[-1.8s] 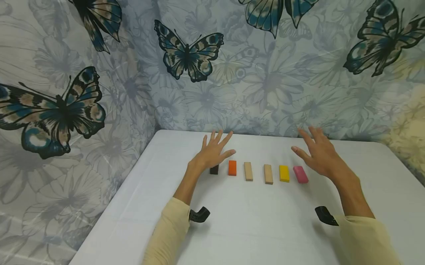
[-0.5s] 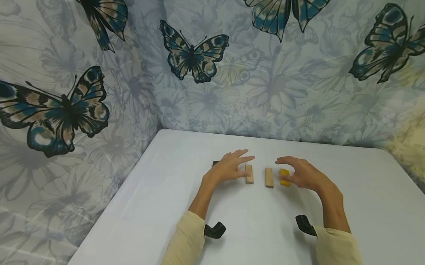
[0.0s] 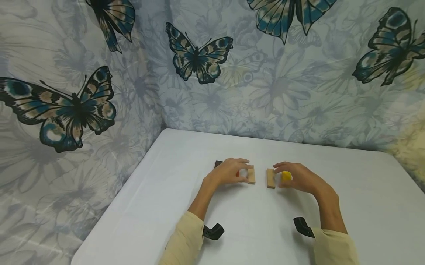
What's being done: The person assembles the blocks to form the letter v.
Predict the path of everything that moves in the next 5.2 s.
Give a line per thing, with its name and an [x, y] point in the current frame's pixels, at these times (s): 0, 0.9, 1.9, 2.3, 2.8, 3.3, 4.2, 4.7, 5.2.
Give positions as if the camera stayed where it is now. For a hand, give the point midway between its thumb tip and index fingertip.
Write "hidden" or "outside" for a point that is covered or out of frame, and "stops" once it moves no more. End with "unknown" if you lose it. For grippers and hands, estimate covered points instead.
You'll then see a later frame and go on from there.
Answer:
yellow block: [287, 177] [287, 177] [287, 177] [287, 177] [287, 177] [287, 177] [287, 177] [286, 177] [284, 167]
left hand: [257, 175] [260, 184] stops
right hand: [281, 182] [275, 187] [272, 188] [271, 186] [272, 187] [271, 185] [290, 180] [289, 180] [287, 169]

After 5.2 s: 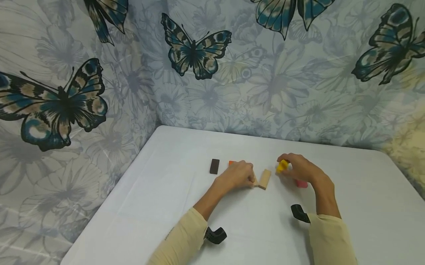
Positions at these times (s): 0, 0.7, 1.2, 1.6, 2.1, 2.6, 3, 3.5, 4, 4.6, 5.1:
yellow block: [282, 166] [274, 164] stops
right hand: [285, 168] [281, 165] [279, 168] [278, 169] [277, 168] [277, 168] [281, 168] [298, 174] [309, 182] [305, 182] [305, 184]

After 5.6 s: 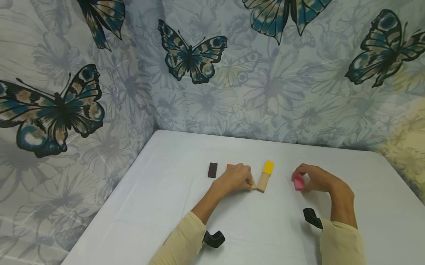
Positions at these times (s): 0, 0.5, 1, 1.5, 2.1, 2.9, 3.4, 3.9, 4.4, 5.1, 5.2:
pink block: [299, 183] [298, 180] [285, 161] [275, 155] stops
right hand: [303, 187] [301, 182] [288, 164] [279, 157] [281, 155] [279, 160] [278, 160] [280, 161] [281, 164] [279, 169] [279, 169]

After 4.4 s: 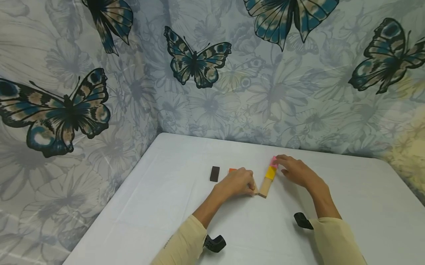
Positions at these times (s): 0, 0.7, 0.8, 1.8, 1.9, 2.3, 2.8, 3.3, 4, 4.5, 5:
orange block: [231, 171] [231, 171] [231, 171] [232, 175] [232, 175] [233, 176] [232, 178] [234, 176] [243, 166] [244, 167] [246, 168]
left hand: [259, 194] [259, 194] [259, 193] [255, 182] [250, 181] [243, 180] [242, 181] [243, 179] [251, 168] [253, 168] [255, 169]

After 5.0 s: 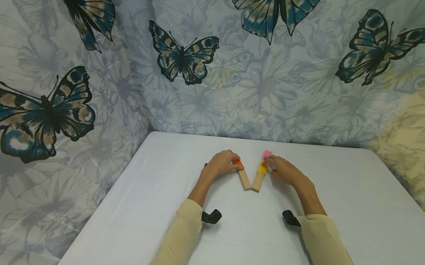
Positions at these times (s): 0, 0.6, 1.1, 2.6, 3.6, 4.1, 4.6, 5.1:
dark brown block: [206, 166] [206, 166] [206, 166] [206, 166] [206, 166] [210, 169] [211, 166] [215, 162]
left hand: [247, 164] [248, 166] [249, 168] [249, 165] [222, 174] [220, 174] [223, 171] [227, 165]

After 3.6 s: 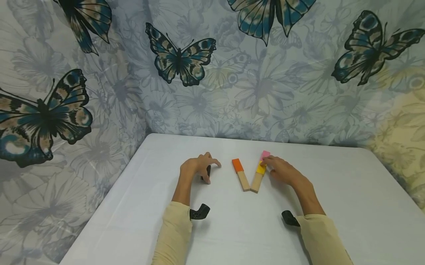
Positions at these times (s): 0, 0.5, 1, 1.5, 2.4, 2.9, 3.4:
dark brown block: [209, 171] [208, 170] [210, 167] [213, 163] [232, 150] stops
left hand: [221, 175] [218, 175] [221, 172] [225, 166] [242, 153] stops

